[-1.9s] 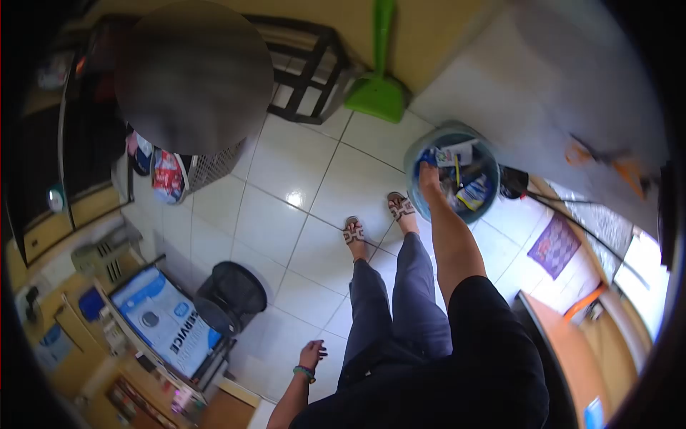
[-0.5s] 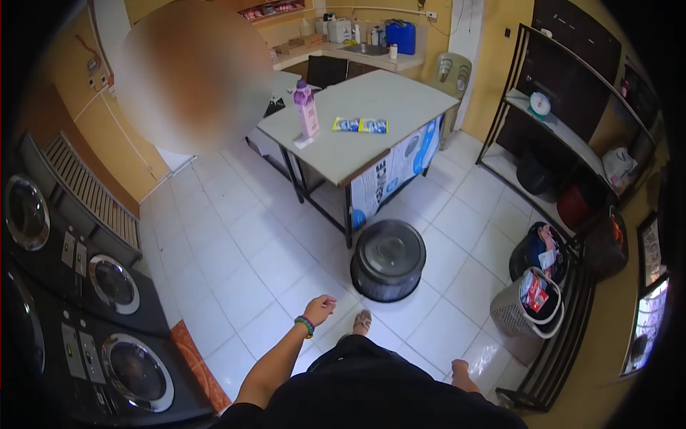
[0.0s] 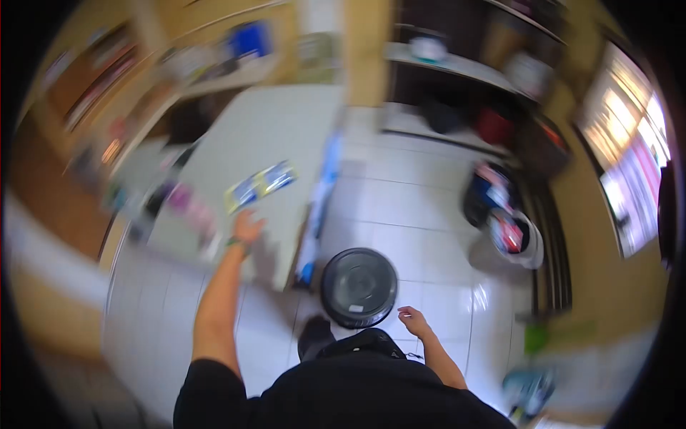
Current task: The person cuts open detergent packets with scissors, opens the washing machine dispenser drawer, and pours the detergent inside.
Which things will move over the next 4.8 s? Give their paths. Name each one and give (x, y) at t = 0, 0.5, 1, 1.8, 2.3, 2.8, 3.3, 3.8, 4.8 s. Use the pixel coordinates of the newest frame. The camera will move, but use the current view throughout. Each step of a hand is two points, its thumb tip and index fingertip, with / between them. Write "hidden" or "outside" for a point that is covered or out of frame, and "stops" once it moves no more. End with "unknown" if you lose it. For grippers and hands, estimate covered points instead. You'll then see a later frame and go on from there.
blue and yellow detergent packet: (277, 177) (277, 177) (300, 246) (272, 275) (266, 285) (279, 255) (301, 227) (290, 251) (463, 389)
blue and yellow detergent packet: (243, 193) (248, 198) (256, 229) (242, 259) (225, 259) (226, 224) (232, 190) (220, 195) (260, 232)
left hand: (262, 221)/(253, 212) (261, 189)/(253, 180) (282, 225)/(287, 219) (269, 243)/(268, 247) (263, 238)/(262, 240) (240, 188)/(248, 197) (224, 155)/(235, 164) (212, 158)/(226, 167) (250, 200)/(249, 194)
right hand: (403, 316)/(402, 311) (368, 414)/(365, 414) (294, 243)/(309, 217) (266, 252)/(276, 254) (257, 254)/(272, 265) (274, 237)/(284, 239) (285, 206)/(295, 208) (270, 249)/(279, 259) (490, 424)/(488, 417)

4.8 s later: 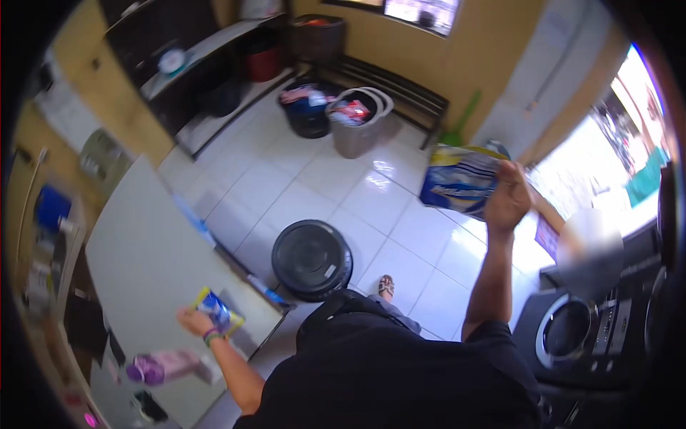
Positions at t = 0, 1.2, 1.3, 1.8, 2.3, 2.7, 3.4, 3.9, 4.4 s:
blue and yellow detergent packet: (461, 180) (508, 109) (511, 98) (508, 81) (514, 86) (526, 87) (539, 86) stops
yellow-handled scissors on a strap: (531, 107) (531, 107) (531, 107) (531, 107) (530, 108) (536, 106) (553, 96) stops
left hand: (184, 303)/(178, 301) (504, 104)/(510, 107) (508, 96)/(513, 98) (507, 79)/(507, 80) (514, 84)/(512, 86) (525, 84)/(523, 83) (539, 86)/(537, 84) stops
right hand: (504, 160)/(497, 162) (550, 133)/(548, 132) (547, 136)/(547, 136) (530, 121)/(531, 122) (527, 113)/(524, 117) (537, 111)/(532, 113) (550, 103)/(551, 110) stops

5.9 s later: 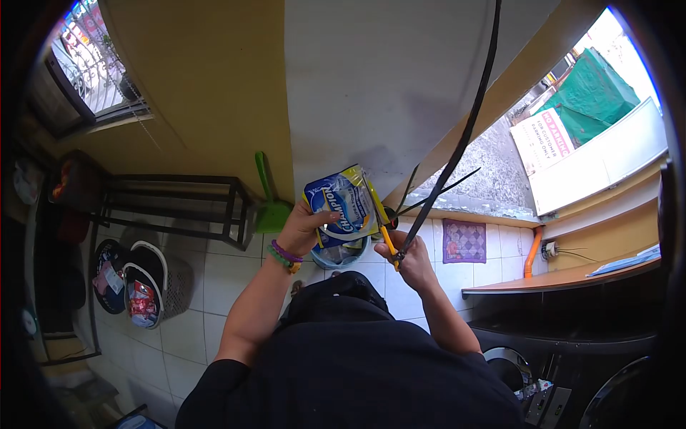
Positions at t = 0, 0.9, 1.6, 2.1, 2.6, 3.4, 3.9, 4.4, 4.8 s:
blue and yellow detergent packet: (342, 206) (339, 212) (335, 219) (331, 218) (332, 218) (343, 213) (346, 214) (329, 213) (337, 228)
yellow-handled scissors on a strap: (383, 227) (376, 224) (368, 221) (359, 211) (360, 210) (369, 201) (371, 195) (379, 197) (397, 217)
left hand: (337, 215)/(339, 198) (335, 222)/(337, 203) (331, 228)/(334, 210) (329, 228)/(331, 211) (331, 226)/(333, 209) (340, 220)/(340, 207) (344, 219)/(344, 207) (329, 221)/(329, 207) (331, 226)/(337, 210)
right hand: (372, 245)/(389, 257) (369, 241)/(377, 250) (363, 235)/(372, 250) (356, 226)/(361, 240) (357, 222)/(363, 236) (364, 210)/(377, 227) (365, 203)/(379, 220) (380, 193)/(378, 213) (392, 217)/(376, 221)

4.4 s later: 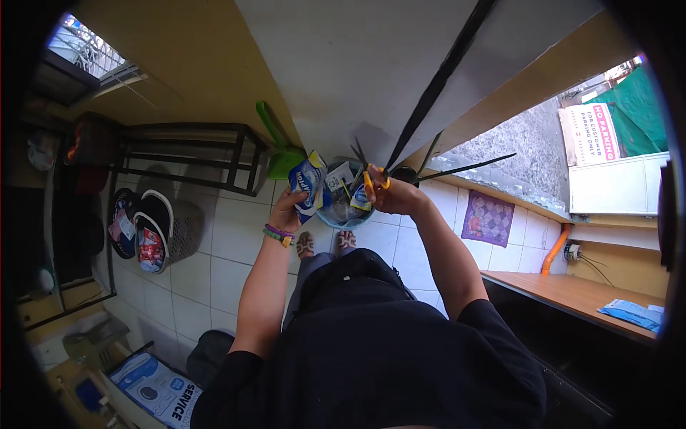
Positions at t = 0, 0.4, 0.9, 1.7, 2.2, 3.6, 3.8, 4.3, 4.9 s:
blue and yellow detergent packet: (308, 186) (304, 210) (422, 361) outside outside outside stops
yellow-handled scissors on a strap: (368, 175) (391, 199) (396, 221) stops
left hand: (305, 196)/(310, 177) (295, 208)/(308, 187) (416, 361)/(418, 367) outside outside outside outside outside outside
right hand: (375, 166)/(371, 191) (390, 196)/(370, 197) (384, 367)/(424, 359) outside outside outside stops

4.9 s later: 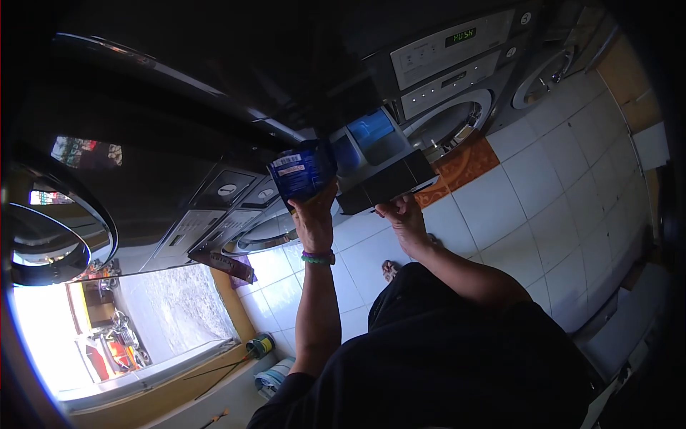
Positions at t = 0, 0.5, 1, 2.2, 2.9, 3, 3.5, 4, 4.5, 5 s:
blue and yellow detergent packet: (302, 172) (292, 173) (229, 194) (580, 49) (573, 41) (568, 48) (558, 58) (576, 58) (573, 51) (574, 52)
washing machine dispenser drawer: (377, 162) (378, 159) (380, 138) (567, 74) hidden hidden hidden hidden hidden hidden
washing machine dispenser drawer: (550, 36) (550, 36) (550, 36) (550, 36) (568, 54) (575, 60) (584, 64) stops
left hand: (299, 200)/(311, 178) (275, 200)/(293, 174) (228, 227)/(239, 185) (581, 64)/(579, 56) (574, 44)/(571, 44) (566, 47)/(565, 50) (555, 56)/(552, 63) (578, 59)/(574, 47) (575, 53)/(573, 48) (577, 48)/(574, 45)
right hand: (379, 208)/(387, 195) (379, 208)/(388, 194) (346, 148)/(356, 142) (576, 64)/(564, 67) (586, 66)/(578, 66) (595, 78)/(588, 75) (578, 103)/(567, 99) (567, 59)/(562, 52) stops

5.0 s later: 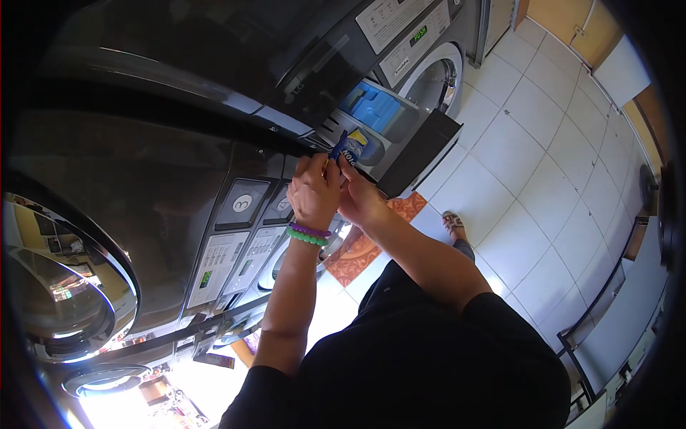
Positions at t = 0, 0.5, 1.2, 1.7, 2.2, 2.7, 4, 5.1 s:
blue and yellow detergent packet: (347, 150) (343, 155) (345, 156) (345, 160) (344, 163) (349, 155) (345, 160) (348, 165)
left hand: (330, 161)/(326, 159) (329, 170)/(323, 171) (328, 175)/(323, 169) (330, 183)/(326, 181) (333, 190)/(333, 179) (332, 181)/(329, 181) (335, 179)/(335, 183) (338, 186)/(337, 194)
right hand: (343, 159)/(332, 157) (346, 155)/(325, 156) (334, 163)/(319, 163) (349, 150)/(337, 149) (348, 148)/(338, 153) (341, 156)/(337, 160) (338, 167)/(329, 165) (353, 144)/(344, 149)

